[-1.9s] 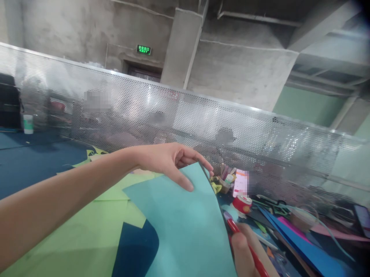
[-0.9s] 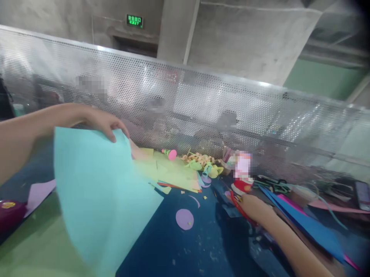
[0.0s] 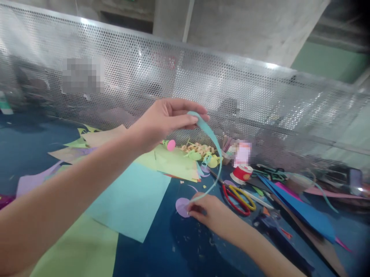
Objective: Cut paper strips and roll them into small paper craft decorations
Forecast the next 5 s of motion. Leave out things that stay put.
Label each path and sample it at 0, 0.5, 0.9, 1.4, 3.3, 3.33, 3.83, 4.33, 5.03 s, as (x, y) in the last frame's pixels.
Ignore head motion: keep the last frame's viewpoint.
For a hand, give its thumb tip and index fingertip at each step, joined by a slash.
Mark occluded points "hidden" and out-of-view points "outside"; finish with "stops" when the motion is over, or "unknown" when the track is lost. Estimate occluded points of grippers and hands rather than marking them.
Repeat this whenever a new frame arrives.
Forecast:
turquoise paper strip: (220, 154) (211, 206) (236, 226) (222, 221) (228, 133) (225, 136) (203, 178) (205, 174) (203, 208)
left hand: (197, 122)/(206, 115) (204, 163)/(213, 152) (203, 172)/(212, 172) (206, 171)/(211, 174) (217, 172)/(215, 179) (215, 174)/(214, 179) (198, 179)/(199, 185) (201, 177)/(204, 182) (206, 176)/(208, 172)
right hand: (193, 211)/(188, 214) (216, 171)/(207, 167) (217, 177)/(213, 176) (211, 181)/(214, 185) (223, 171)/(212, 156) (224, 171)/(212, 156) (207, 185)/(202, 180) (210, 182)/(209, 184) (210, 178)/(211, 181)

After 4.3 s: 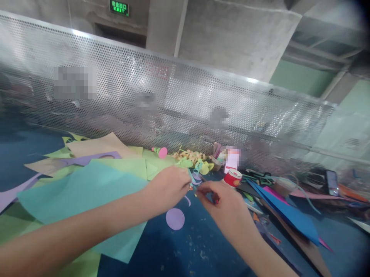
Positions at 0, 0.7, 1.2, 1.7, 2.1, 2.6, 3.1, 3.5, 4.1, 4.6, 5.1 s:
turquoise paper strip: (194, 183) (192, 220) (193, 218) (172, 202) (166, 210) (180, 215) (196, 181) (199, 184) (202, 186) (203, 190) (205, 187)
left hand: (190, 186)/(193, 192) (195, 186)/(197, 182) (200, 184)/(199, 178) (198, 180)/(198, 174) (198, 184)/(201, 180) (203, 189)/(206, 186) (195, 183)/(200, 181) (195, 184)/(203, 183) (200, 184)/(202, 188) (200, 188)/(200, 195) (204, 185)/(208, 186)
right hand: (199, 192)/(198, 194) (198, 188)/(200, 190) (201, 182)/(204, 183) (203, 187)/(200, 185) (206, 187)/(201, 186) (206, 184)/(206, 182) (207, 182)/(205, 177) (205, 185)/(203, 186) (207, 187)/(205, 189) (208, 192)/(206, 196) (209, 187)/(209, 191)

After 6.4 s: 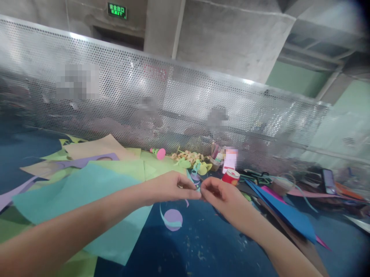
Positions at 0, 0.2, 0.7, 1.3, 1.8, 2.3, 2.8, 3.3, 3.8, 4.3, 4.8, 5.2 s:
turquoise paper strip: (162, 214) (163, 213) (161, 210) (157, 211) (156, 214) (159, 210) (162, 209) (165, 209) (160, 205) (159, 208) (159, 204) (163, 206)
left hand: (201, 196)/(199, 200) (200, 197)/(200, 198) (198, 191)/(196, 190) (199, 193)/(198, 194) (199, 196)/(198, 201) (198, 198)/(198, 200) (198, 192)/(197, 197) (199, 192)/(198, 187) (198, 185)/(199, 183) (198, 191)/(197, 190) (196, 185)/(195, 189) (195, 188)/(196, 184)
right hand: (201, 190)/(202, 196) (200, 190)/(200, 194) (202, 186)/(202, 192) (201, 186)/(200, 191) (199, 189)/(199, 192) (198, 190)/(199, 187) (199, 188)/(201, 188) (200, 183)/(201, 188) (202, 180)/(202, 185) (200, 181)/(198, 189) (197, 189)/(197, 188) (198, 187)/(199, 184)

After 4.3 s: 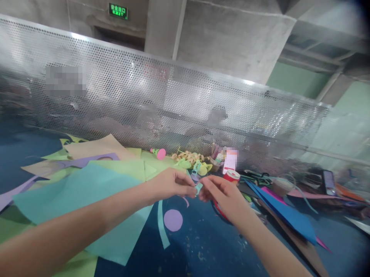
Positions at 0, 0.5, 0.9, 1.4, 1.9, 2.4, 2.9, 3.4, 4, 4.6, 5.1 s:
turquoise paper strip: (160, 208) (160, 204) (163, 206) (162, 207) (159, 206) (162, 205) (161, 205) (164, 205) (166, 206) (164, 203) (175, 213)
left hand: (199, 191)/(197, 191) (197, 186)/(196, 189) (196, 188)/(197, 184) (196, 191)/(197, 187) (199, 188)/(198, 185) (199, 183)/(199, 185) (199, 182)/(198, 184) (199, 181)/(200, 182) (198, 182)/(198, 183) (200, 185)/(199, 186) (198, 188)/(197, 187)
right hand: (201, 181)/(199, 189) (198, 189)/(198, 188) (198, 187)/(200, 184) (201, 182)/(202, 186) (198, 185)/(199, 183) (199, 186)/(198, 183) (200, 185)/(199, 182) (203, 187)/(200, 184) (201, 185)/(199, 186) (201, 187)/(201, 191) (199, 185)/(198, 192)

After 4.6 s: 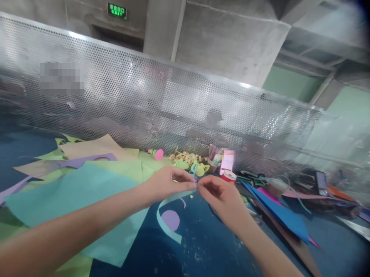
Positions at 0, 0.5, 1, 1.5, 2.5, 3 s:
turquoise paper strip: (161, 204) (172, 213) (184, 207) (226, 201) (217, 196) (206, 184)
left hand: (196, 185)/(195, 186) (195, 188)/(194, 188) (195, 180)/(194, 181) (196, 183)/(197, 179) (193, 187)/(195, 188) (193, 187)/(195, 190)
right hand: (198, 187)/(197, 191) (196, 185)/(195, 192) (198, 189)/(195, 188) (199, 183)/(202, 179) (195, 183)/(200, 192) (202, 186)/(197, 182)

